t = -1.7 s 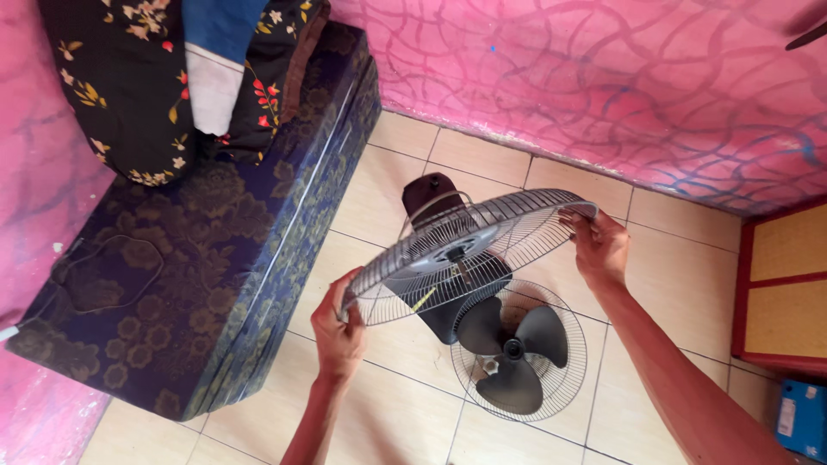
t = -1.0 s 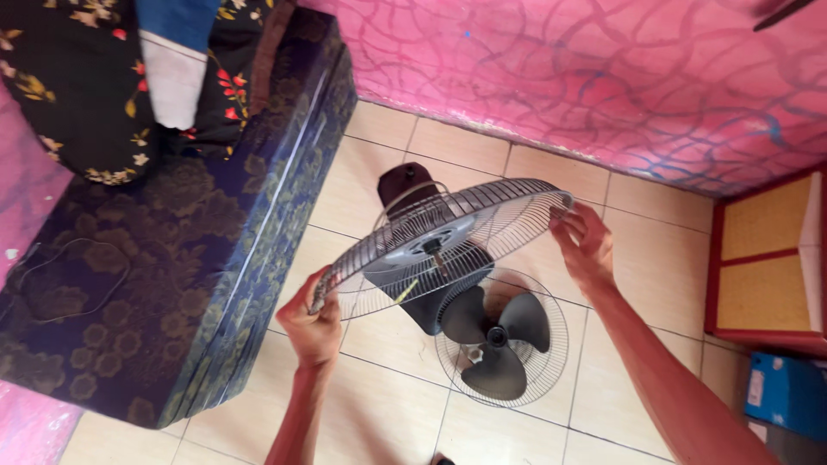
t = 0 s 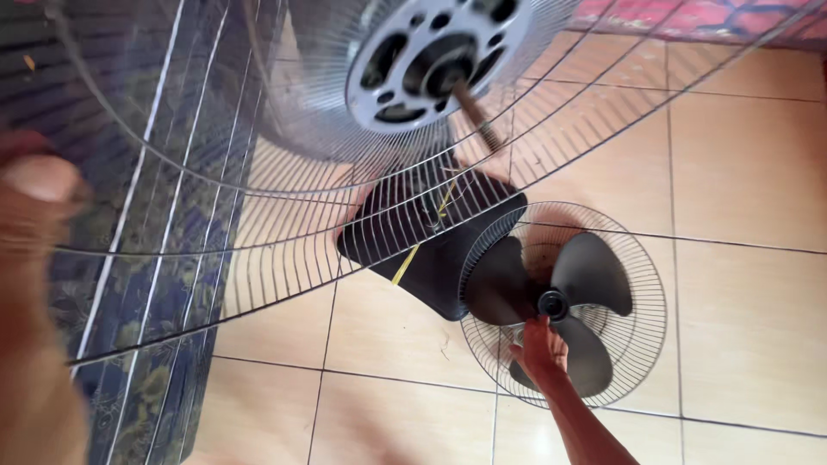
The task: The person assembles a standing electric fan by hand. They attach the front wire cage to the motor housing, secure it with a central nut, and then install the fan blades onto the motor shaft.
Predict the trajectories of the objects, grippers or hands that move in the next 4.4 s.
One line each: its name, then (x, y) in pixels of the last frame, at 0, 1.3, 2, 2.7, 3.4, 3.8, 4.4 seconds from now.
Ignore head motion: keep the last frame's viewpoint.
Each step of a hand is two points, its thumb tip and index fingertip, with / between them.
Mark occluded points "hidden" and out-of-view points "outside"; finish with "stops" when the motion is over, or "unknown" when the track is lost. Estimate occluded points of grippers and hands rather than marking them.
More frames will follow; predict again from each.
grey wire fan cage with plastic hub plate: (433, 71) (291, 103) (279, 119) (269, 100) (267, 105) (266, 98) (270, 88)
white plastic locking nut: hidden (399, 183) (375, 217) (370, 189) (390, 198) (404, 175) (342, 145)
left hand: (143, 196)/(109, 185) (62, 256)/(7, 199) (49, 237)/(2, 204) (64, 247)/(1, 209) (61, 244)/outside (47, 239)/outside (65, 267)/outside
right hand: (511, 347)/(529, 331) (404, 191)/(408, 173) (365, 243)/(401, 206) (354, 211)/(409, 175) (399, 234)/(424, 188) (396, 195)/(437, 164) (317, 177)/(381, 145)

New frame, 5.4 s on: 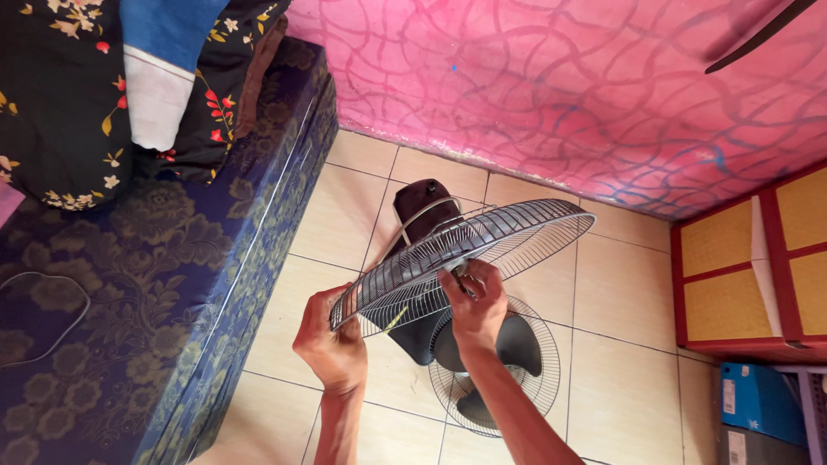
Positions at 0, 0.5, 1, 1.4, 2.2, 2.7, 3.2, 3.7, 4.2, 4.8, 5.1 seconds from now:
grey wire fan cage with plastic hub plate: (456, 260) (454, 260) (458, 262) (459, 268) (464, 288) (472, 281) stops
white plastic locking nut: (455, 264) (455, 267) (452, 270) (450, 276) (454, 287) (463, 286) (458, 278) (458, 283) (464, 276) stops
left hand: (349, 302)/(347, 289) (344, 311)/(343, 289) (355, 304)/(348, 301) (360, 310)/(347, 301) (372, 323)/(353, 303) (372, 302)/(372, 280) (370, 309)/(374, 283) (369, 304)/(370, 286) stops
right hand: (442, 274)/(465, 266) (441, 273)/(463, 268) (465, 267)/(459, 271) (472, 270)/(445, 277) (476, 284)/(450, 294) (472, 291)/(460, 295) (466, 276)/(453, 296) (476, 282)/(454, 301) (452, 282)/(476, 277) (473, 280)/(440, 299) (453, 287)/(474, 288)

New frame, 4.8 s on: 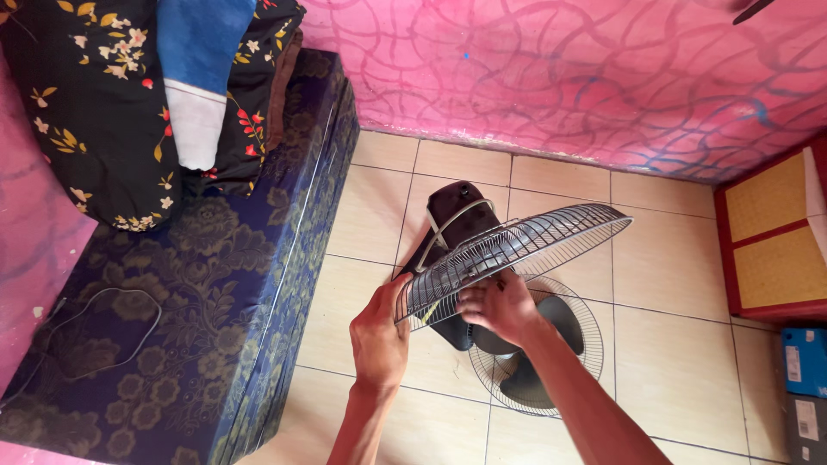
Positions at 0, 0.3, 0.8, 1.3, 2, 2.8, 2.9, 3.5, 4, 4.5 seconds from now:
left hand: (406, 291)/(405, 274) (408, 290)/(408, 274) (406, 293)/(407, 277) (405, 294)/(406, 276) (405, 292)/(405, 276) (394, 300)/(404, 267) (401, 288)/(406, 263) (402, 297)/(407, 259) (399, 303)/(404, 267) (401, 281)/(406, 253)
right hand: (503, 264)/(471, 285) (484, 271)/(505, 271) (499, 269)/(472, 285) (487, 270)/(505, 274) (512, 262)/(478, 283) (475, 267)/(502, 275) (473, 266)/(503, 275) (480, 261)/(502, 270) stops

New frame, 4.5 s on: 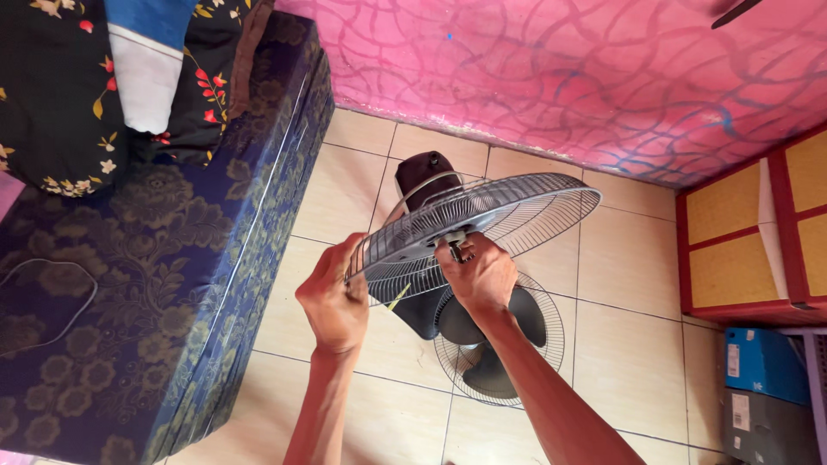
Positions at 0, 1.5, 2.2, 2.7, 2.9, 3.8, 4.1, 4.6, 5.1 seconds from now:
right hand: (442, 241)/(461, 255) (470, 240)/(443, 252) (467, 237)/(439, 249) (448, 247)/(464, 250) (441, 240)/(463, 251) (450, 238)/(462, 250) (439, 243)/(463, 250) (458, 242)/(441, 258) (449, 239)/(453, 253)

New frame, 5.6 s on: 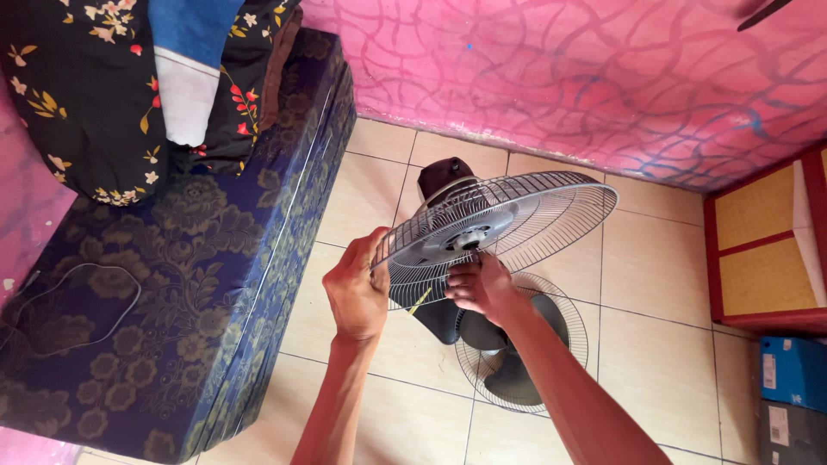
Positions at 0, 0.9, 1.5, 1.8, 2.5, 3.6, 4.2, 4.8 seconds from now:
grey wire fan cage with plastic hub plate: (479, 232) (486, 236) (484, 237) (485, 232) (494, 258) stops
white plastic locking nut: (468, 239) (475, 242) (469, 243) (471, 243) (482, 261) (482, 266) stops
left hand: (377, 256)/(381, 225) (380, 262)/(387, 228) (381, 260)/(386, 230) (385, 265)/(388, 232) (480, 193)/(441, 167) (484, 215)/(446, 170) (485, 216)/(449, 172) (481, 218)/(443, 175)
right hand: (482, 254)/(456, 270) (476, 246)/(491, 251) (491, 235)/(462, 260) (485, 236)/(457, 256) (473, 259)/(499, 262) (485, 255)/(473, 263) (496, 252)/(468, 276) (496, 255)/(471, 271)

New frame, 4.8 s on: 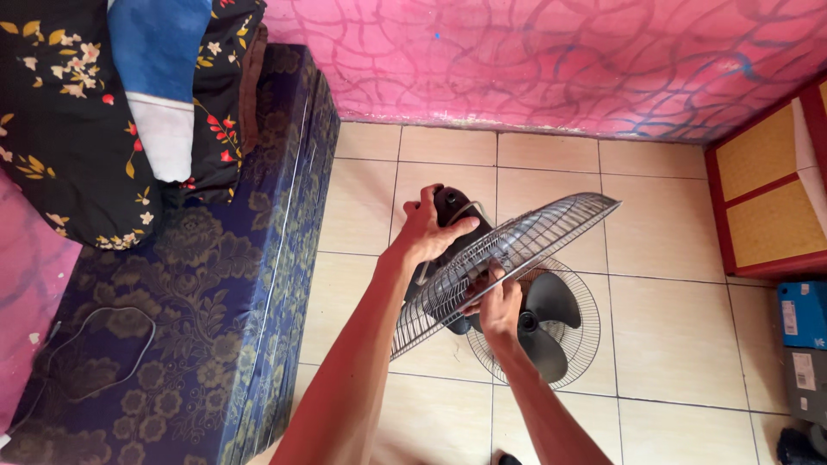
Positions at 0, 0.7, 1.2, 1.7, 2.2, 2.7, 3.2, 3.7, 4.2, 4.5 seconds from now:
white plastic locking nut: (482, 271) (483, 271) (485, 271) (470, 245) stops
black three-blade fan propeller: (527, 320) (527, 320) (527, 320) (527, 320) (527, 320) (554, 345) (561, 335) (548, 337) (527, 315) (531, 328)
left hand: (477, 227)/(434, 184) (471, 225)/(430, 187) (476, 224)/(435, 184) (453, 225)/(417, 194) (459, 296)/(463, 232) (450, 265)/(446, 227) (494, 304)/(492, 239) (494, 353)/(490, 333) (485, 333)/(486, 323) (513, 344)/(511, 327)
right hand: (496, 262)/(473, 278) (492, 260)/(473, 270) (498, 257)/(472, 281) (552, 361)/(552, 359) (555, 346)/(564, 322) (546, 360)/(552, 333) (552, 347)/(559, 318) (533, 353)/(551, 314) (533, 340)/(537, 317) (544, 353)/(545, 329)

